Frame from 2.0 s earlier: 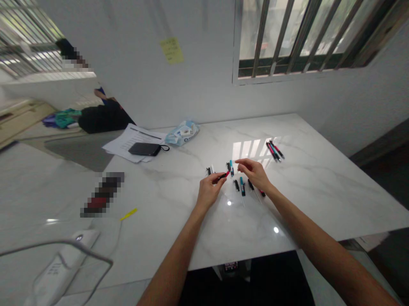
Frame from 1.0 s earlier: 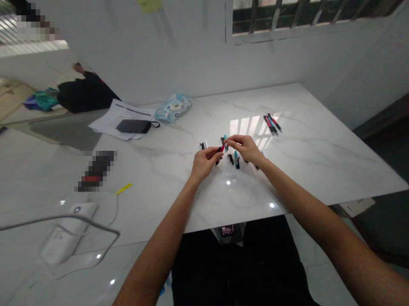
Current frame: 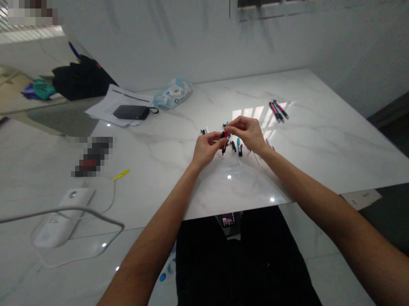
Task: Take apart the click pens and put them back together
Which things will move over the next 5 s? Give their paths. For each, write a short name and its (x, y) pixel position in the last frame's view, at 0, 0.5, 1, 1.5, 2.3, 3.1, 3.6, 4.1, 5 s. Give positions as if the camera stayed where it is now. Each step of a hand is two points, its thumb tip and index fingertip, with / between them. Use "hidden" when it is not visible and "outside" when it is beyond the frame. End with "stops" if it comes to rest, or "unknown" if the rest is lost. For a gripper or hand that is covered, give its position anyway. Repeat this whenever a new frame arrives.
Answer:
thin pen ink refill: hidden hidden (245, 124) (239, 107) (227, 121) hidden hidden hidden (234, 127)
left hand: (231, 138)/(228, 136) (226, 135)/(224, 133) (223, 134)/(220, 132) (228, 139)/(226, 137) (227, 139)/(226, 137) (227, 142)/(226, 132) (228, 142)/(227, 133) (228, 141)/(227, 133) (231, 141)/(224, 124)
right hand: (225, 128)/(229, 128) (234, 119)/(234, 121) (253, 126)/(252, 126) (233, 117)/(233, 117) (223, 130)/(223, 130) (239, 124)/(239, 124) (234, 115)/(235, 112) (230, 123)/(230, 117) (218, 139)/(224, 140)

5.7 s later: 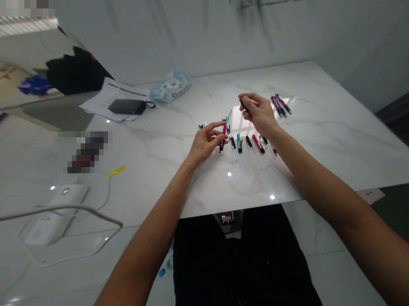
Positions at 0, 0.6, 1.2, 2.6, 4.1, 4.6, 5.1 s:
red click pen barrel: (223, 137) (222, 137) (222, 137) (222, 139) (207, 133) stops
black pen grip section: (243, 105) (234, 107) (241, 106) (237, 105) (223, 125) (224, 126) (223, 128)
left hand: (227, 136)/(227, 123) (226, 135)/(227, 124) (226, 136)/(226, 123) (227, 138)/(226, 127) (220, 131)/(218, 131) stops
right hand: (239, 94)/(237, 98) (235, 105)/(237, 104) (242, 95)/(238, 100) (239, 98)/(241, 95) (226, 126)/(230, 120) (225, 126)/(229, 122) (224, 125)/(229, 126)

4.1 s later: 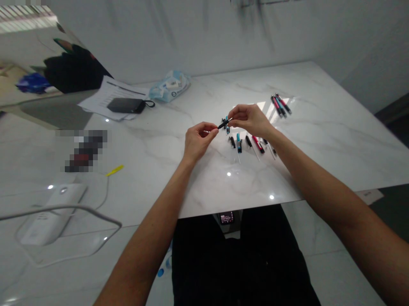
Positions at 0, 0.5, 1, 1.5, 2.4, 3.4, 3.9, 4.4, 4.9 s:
left hand: (220, 130)/(217, 130) (220, 131)/(219, 129) (222, 132)/(218, 131) (221, 135)/(219, 130) (221, 136)/(218, 125) (222, 137)/(220, 129) (224, 137)/(220, 131) (224, 133)/(219, 129) (207, 121)/(205, 112)
right hand: (226, 125)/(229, 120) (225, 126)/(229, 121) (224, 125)/(228, 126) (223, 124)/(232, 133) (224, 131)/(227, 130) (223, 133)/(227, 132) (224, 130)/(231, 135) (223, 126)/(230, 130) (222, 125)/(226, 129)

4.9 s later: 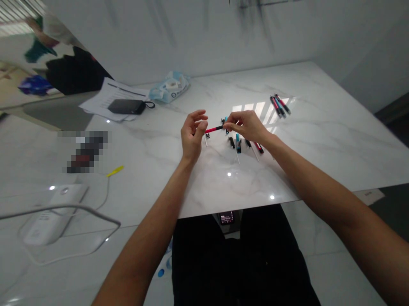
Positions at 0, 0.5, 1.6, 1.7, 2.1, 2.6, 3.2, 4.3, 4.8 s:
red click pen barrel: (210, 130) (211, 133) (270, 102) (269, 103) (264, 106) stops
black pen grip section: (219, 128) (221, 132) hidden hidden (267, 113) stops
black pen grip section: hidden hidden (220, 123) (220, 123) (220, 125) (218, 117) (198, 122) (210, 129) (211, 130)
left hand: (206, 122)/(204, 113) (201, 120)/(200, 112) (196, 124)/(197, 120) (195, 124)/(196, 121) (195, 125)/(197, 122) (201, 123)/(199, 121) (205, 127)/(204, 122) (222, 132)/(218, 129) (222, 132)/(218, 130)
right hand: (222, 125)/(226, 129) (222, 134)/(225, 132) (267, 112)/(273, 110) (254, 112)/(255, 106) (223, 131)/(215, 116) (221, 126)/(215, 112) (221, 121)/(217, 119) (215, 130)/(220, 126) (216, 128)/(220, 132)

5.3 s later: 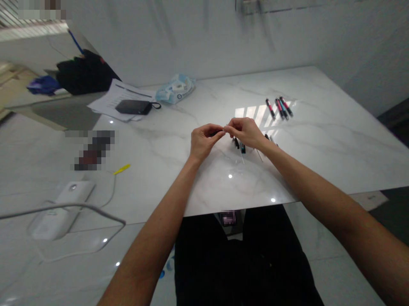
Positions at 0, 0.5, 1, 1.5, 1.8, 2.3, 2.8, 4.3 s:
black pen grip section: (218, 130) (218, 130) (218, 129) (217, 127) (214, 125) (209, 123) (202, 120) (207, 121)
teal click pen barrel: (232, 122) (232, 122) (232, 122) (232, 122) (232, 122) (232, 122) (232, 122) (213, 130)
left hand: (228, 132)/(224, 130) (228, 133)/(224, 130) (230, 135)/(223, 129) (228, 133)/(220, 125) (225, 129)/(216, 125) (219, 126)/(212, 122) (212, 122)/(208, 118) (216, 124)/(211, 122)
right hand: (221, 127)/(228, 135) (222, 127)/(229, 135) (222, 125)/(231, 139) (221, 124)/(230, 139) (222, 119)/(227, 138) (254, 112)/(250, 111) (274, 114)/(270, 112) (218, 141)/(204, 123)

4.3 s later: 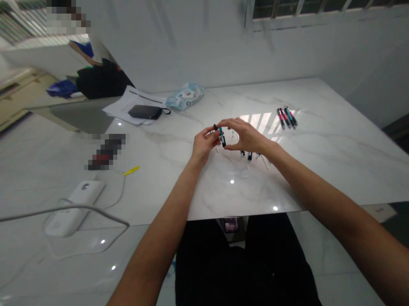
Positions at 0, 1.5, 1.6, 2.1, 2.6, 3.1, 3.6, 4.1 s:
left hand: (223, 131)/(218, 128) (227, 137)/(227, 133) (228, 138)/(228, 133) (227, 138)/(227, 133) (222, 133)/(220, 127) stops
right hand: (225, 147)/(213, 129) (228, 127)/(228, 127) (227, 129)/(228, 130) (227, 131)/(227, 131) (235, 129)/(235, 130) (233, 151)/(232, 148) (232, 140)/(230, 142) (247, 127)/(244, 126)

